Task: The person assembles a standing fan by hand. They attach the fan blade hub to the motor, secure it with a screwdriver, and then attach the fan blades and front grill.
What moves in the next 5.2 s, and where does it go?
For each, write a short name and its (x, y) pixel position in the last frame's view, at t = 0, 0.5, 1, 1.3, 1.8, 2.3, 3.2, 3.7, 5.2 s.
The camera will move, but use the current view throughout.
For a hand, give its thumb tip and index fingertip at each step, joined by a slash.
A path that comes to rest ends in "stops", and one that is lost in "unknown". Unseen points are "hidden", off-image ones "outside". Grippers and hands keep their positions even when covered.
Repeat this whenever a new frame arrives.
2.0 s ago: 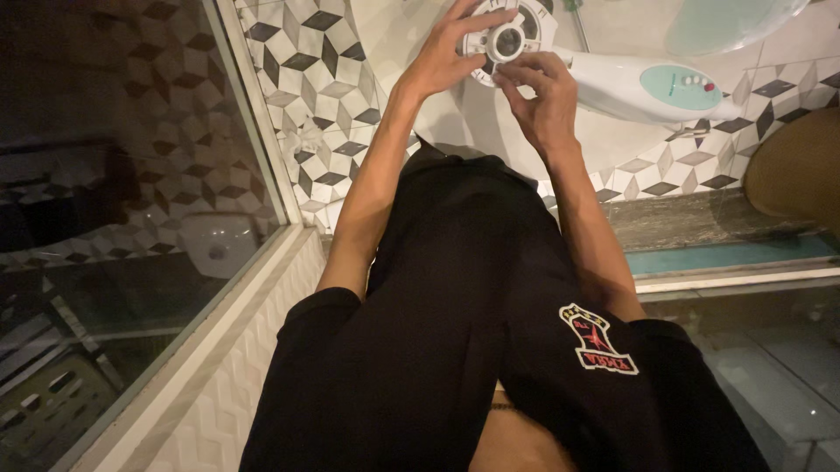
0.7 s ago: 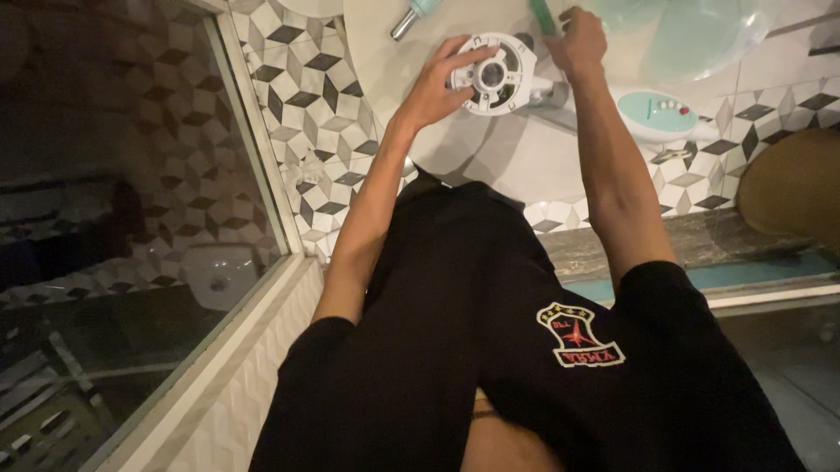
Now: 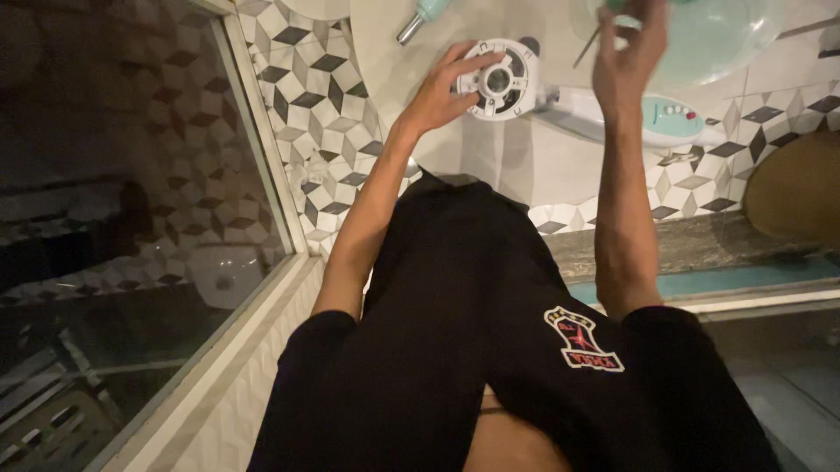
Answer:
green-handled screwdriver: (608, 16) (581, 91) (545, 90) (543, 88) (510, 96) (499, 86) (512, 81) (522, 82) (534, 71)
white fan motor unit with control panel: (499, 80) (494, 76) (490, 75) (491, 76) (493, 78) (491, 75) (496, 68) (505, 67) (509, 61)
left hand: (475, 99)/(497, 55) (466, 92)/(491, 52) (468, 93)/(486, 52) (470, 93)/(489, 53) (473, 95)/(491, 55) (473, 93)/(491, 50) (480, 76)/(494, 43) (491, 61)/(505, 40) (490, 62)/(507, 39)
right hand: (606, 12)/outside (559, 101)/(603, 78) (526, 97)/(561, 75) (527, 96)/(561, 74) (492, 105)/(517, 79) (509, 93)/(509, 71) (509, 95)/(508, 54) (542, 80)/(530, 52) (547, 75)/(550, 46)

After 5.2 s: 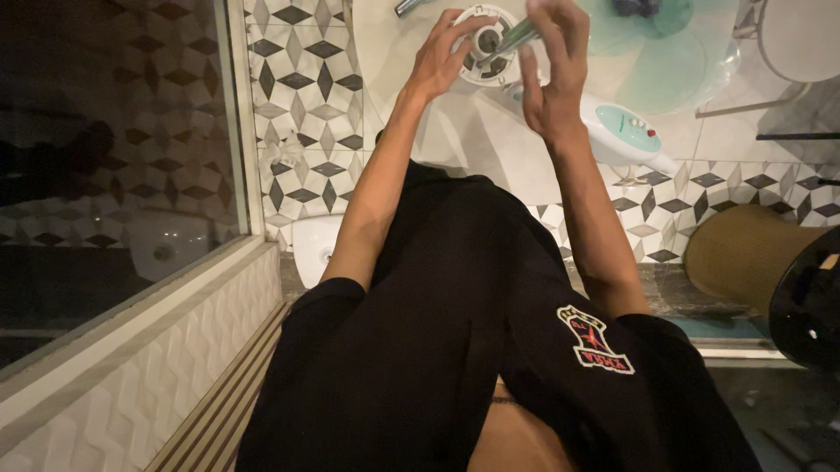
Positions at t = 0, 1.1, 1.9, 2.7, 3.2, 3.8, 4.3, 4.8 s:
right hand: (525, 46)/(531, 8) (505, 47)/(519, 16) (511, 41)/outside (522, 38)/(533, 3) (532, 41)/(543, 2) (516, 36)/(529, 5) (518, 41)/(534, 2) (527, 33)/outside

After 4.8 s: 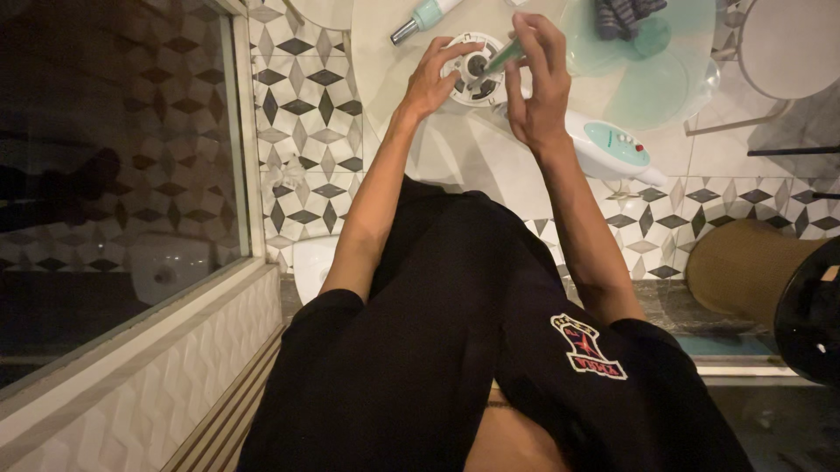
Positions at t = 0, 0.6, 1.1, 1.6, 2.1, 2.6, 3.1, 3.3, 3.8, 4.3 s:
left hand: (453, 78)/(478, 47) (453, 76)/(475, 46) (454, 76)/(477, 47) (455, 79)/(476, 48) (455, 78)/(477, 47) (454, 78)/(476, 45) (453, 79)/(467, 22) (452, 76)/(471, 28) (454, 46)/(470, 27) (453, 48)/(468, 26)
right hand: (512, 63)/(518, 21) (495, 65)/(505, 27) (503, 62)/(512, 22) (511, 67)/(514, 31) (518, 66)/(517, 29) (511, 63)/(512, 29) (511, 57)/(516, 27) (509, 55)/(514, 21) (506, 65)/(524, 29) (489, 69)/(511, 37)

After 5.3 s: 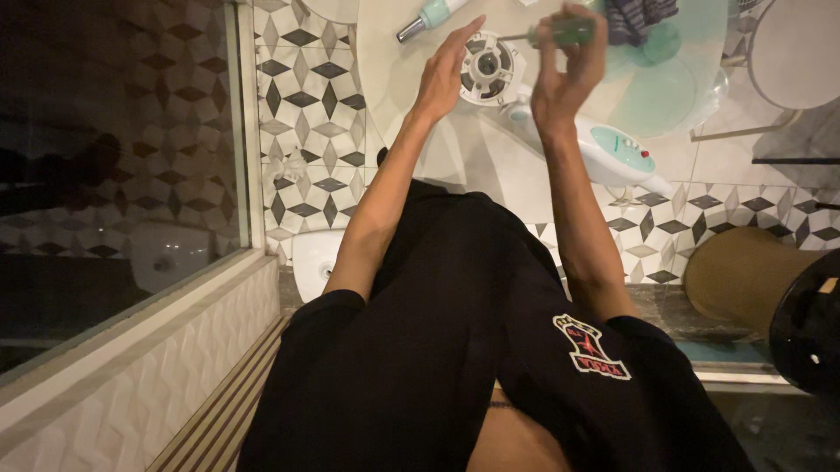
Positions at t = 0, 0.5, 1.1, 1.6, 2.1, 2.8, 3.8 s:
green-handled screwdriver: (550, 33) (535, 31) (509, 33) (512, 30) (506, 30) (504, 23) (501, 39)
left hand: (462, 46)/(478, 17) (464, 46)/(481, 22) (466, 45)/(479, 21) (466, 46)/(479, 21) (489, 68)/(469, 16) (509, 101)/(483, 27) (494, 84)/(476, 32)
right hand: (543, 27)/(566, 8) (523, 28)/(545, 5) (489, 34)/(510, 8) (491, 33)/(513, 8) (506, 30)/outside (496, 28)/outside (496, 42)/(513, 35)

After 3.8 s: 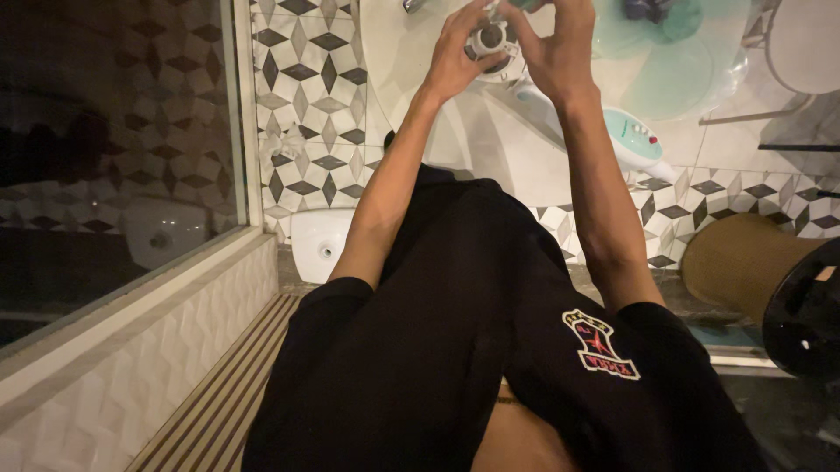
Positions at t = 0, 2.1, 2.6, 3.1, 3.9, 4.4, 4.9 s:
green-handled screwdriver: (514, 5) hidden hidden hidden outside (552, 8) outside
left hand: (502, 58)/(485, 0) (496, 57)/(479, 3) (501, 53)/outside (502, 56)/outside (505, 59)/outside (512, 59)/(484, 10) (475, 59)/(481, 30)

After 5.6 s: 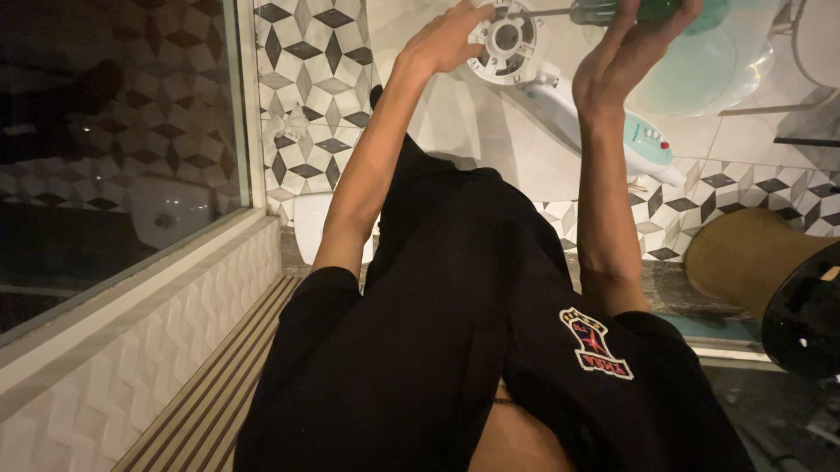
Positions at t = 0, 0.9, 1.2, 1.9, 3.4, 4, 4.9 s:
green-handled screwdriver: (591, 10) (549, 9) (547, 7) (517, 4) (508, 7) (510, 14) (623, 42)
left hand: (481, 53)/(492, 14) (480, 54)/(495, 17) (481, 52)/(497, 16) (501, 51)/(498, 14) (501, 56)/outside (500, 55)/outside (494, 66)/(498, 14)
right hand: outside (540, 1)/outside (529, 7)/outside (528, 12)/outside (505, 18)/outside (501, 24)/outside (645, 46)/(658, 49)

